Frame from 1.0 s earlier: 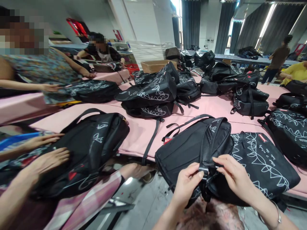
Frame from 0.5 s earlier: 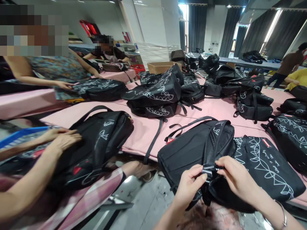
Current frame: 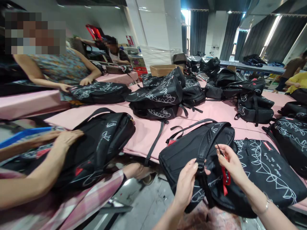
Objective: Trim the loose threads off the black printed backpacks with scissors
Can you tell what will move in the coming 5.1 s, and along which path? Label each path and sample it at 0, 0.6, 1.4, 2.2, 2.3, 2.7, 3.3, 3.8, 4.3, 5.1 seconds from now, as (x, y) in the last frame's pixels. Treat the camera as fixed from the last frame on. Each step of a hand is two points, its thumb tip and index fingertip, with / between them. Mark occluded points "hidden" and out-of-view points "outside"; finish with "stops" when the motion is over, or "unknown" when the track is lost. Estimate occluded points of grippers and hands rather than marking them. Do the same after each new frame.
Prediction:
thread snips with red ribbon: (222, 155) (203, 142) (204, 158) (203, 159) (203, 159) (203, 159) (201, 160) (203, 161) (211, 168) (202, 179)
left hand: (199, 164)/(204, 162) (187, 161)/(190, 159) (188, 162)/(190, 159) (189, 162)/(191, 160) (189, 163)/(191, 160) (191, 164)/(193, 161) (190, 164)/(193, 161) (190, 165)/(194, 161) (197, 180)/(198, 165) (199, 164)/(196, 165)
right hand: (217, 154)/(216, 150) (199, 145)/(199, 142) (208, 161)/(203, 156) (207, 162)/(202, 157) (208, 163)/(202, 157) (207, 162)/(202, 157) (205, 163)/(199, 160) (202, 165)/(201, 159) (202, 170)/(205, 174) (192, 179)/(192, 180)

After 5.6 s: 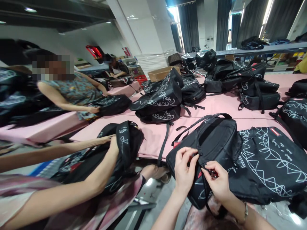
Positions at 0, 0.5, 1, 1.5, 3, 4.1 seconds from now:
thread snips with red ribbon: (213, 173) (210, 183) (213, 183) (226, 175) (222, 169) (222, 164)
left hand: (197, 156)/(195, 151) (199, 166)/(203, 172) (202, 160)/(199, 168) (208, 166)/(204, 167) (206, 157)/(197, 168) (209, 160)/(200, 169)
right hand: (205, 170)/(205, 170) (209, 178)/(202, 178) (211, 177)/(203, 176) (215, 172)/(213, 172) (218, 169)/(215, 166) (218, 164)/(215, 158)

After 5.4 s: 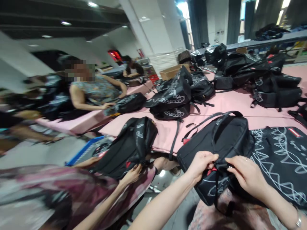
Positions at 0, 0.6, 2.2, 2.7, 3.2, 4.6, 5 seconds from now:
black backpack with white print: (216, 153) (212, 155) (209, 156) (210, 152) (213, 149) (216, 146) (215, 146)
thread snips with red ribbon: (229, 165) (221, 156) (235, 146) (242, 168) (225, 167) (235, 166) (233, 169)
left hand: (219, 155)/(212, 164) (214, 173)/(215, 176) (110, 220)/(129, 193) (206, 171)/(211, 186) (214, 171)/(216, 167) (219, 169)/(220, 165) (221, 170)/(224, 168)
right hand: (231, 168)/(225, 163) (215, 158)/(211, 160) (227, 147)/(222, 145) (242, 173)/(238, 163) (226, 171)/(219, 164) (240, 169)/(235, 165) (239, 170)/(233, 168)

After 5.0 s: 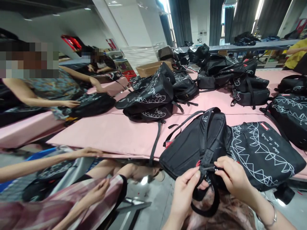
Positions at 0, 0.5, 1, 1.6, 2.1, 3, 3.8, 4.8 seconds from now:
black backpack with white print: (196, 147) (196, 147) (196, 148) (194, 152) (187, 147) (189, 146) (193, 144) (192, 144)
thread snips with red ribbon: (214, 168) (217, 165) (215, 168) (231, 145) (230, 132) (234, 158) (246, 156) (232, 151)
left hand: (201, 172)/(205, 169) (201, 173)/(204, 169) (203, 173)/(205, 170) (192, 190)/(192, 173) unknown
right hand: (219, 169)/(214, 168) (222, 167)/(218, 168) (221, 171)/(218, 172) (225, 142)/(224, 138) (220, 129)/(222, 130) (234, 160)/(232, 157) (241, 154)/(239, 154) (233, 154)/(230, 151)

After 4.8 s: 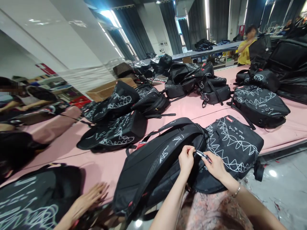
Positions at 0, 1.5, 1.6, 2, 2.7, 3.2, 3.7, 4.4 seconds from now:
black backpack with white print: (160, 165) (120, 176) (118, 176) (81, 202) (83, 208) (79, 212) (96, 201) (76, 195)
thread snips with red ribbon: (204, 156) (115, 138) (98, 137) (44, 159) (48, 173) (35, 180) (79, 160) (167, 130)
left hand: (192, 148)/(194, 150) (67, 172)/(54, 169) (68, 180)/(54, 174) (50, 211)/(27, 208) outside/(11, 187) outside/(11, 191) (21, 167)/(11, 160) outside
right hand: (205, 158)/(203, 156) (113, 148)/(115, 134) (92, 145)/(96, 133) (44, 163)/(53, 154) (49, 180)/(52, 169) (32, 186)/(43, 178) (55, 173)/(70, 163) (167, 136)/(164, 133)

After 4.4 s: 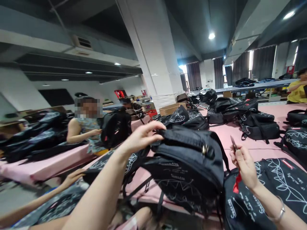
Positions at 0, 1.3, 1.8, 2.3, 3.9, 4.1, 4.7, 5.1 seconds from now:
black backpack with white print: (186, 167) (197, 167) (195, 166) (185, 162) (203, 187) (203, 187) stops
thread snips with red ribbon: (235, 146) (212, 152) (210, 152) (247, 196) (272, 227) outside (251, 224) (253, 221)
left hand: (164, 137)/(165, 132) (195, 145)/(196, 149) (185, 143)/(186, 149) (186, 201)/(190, 205) (233, 216)/(236, 222) (237, 201)/(241, 200) (241, 206)/(242, 208) (240, 205)/(241, 207)
right hand: (236, 151)/(230, 149) (213, 155)/(213, 154) (212, 154)/(212, 153) (243, 196)/(246, 199) outside/(270, 228) outside (247, 222)/(250, 226) (248, 218)/(250, 225)

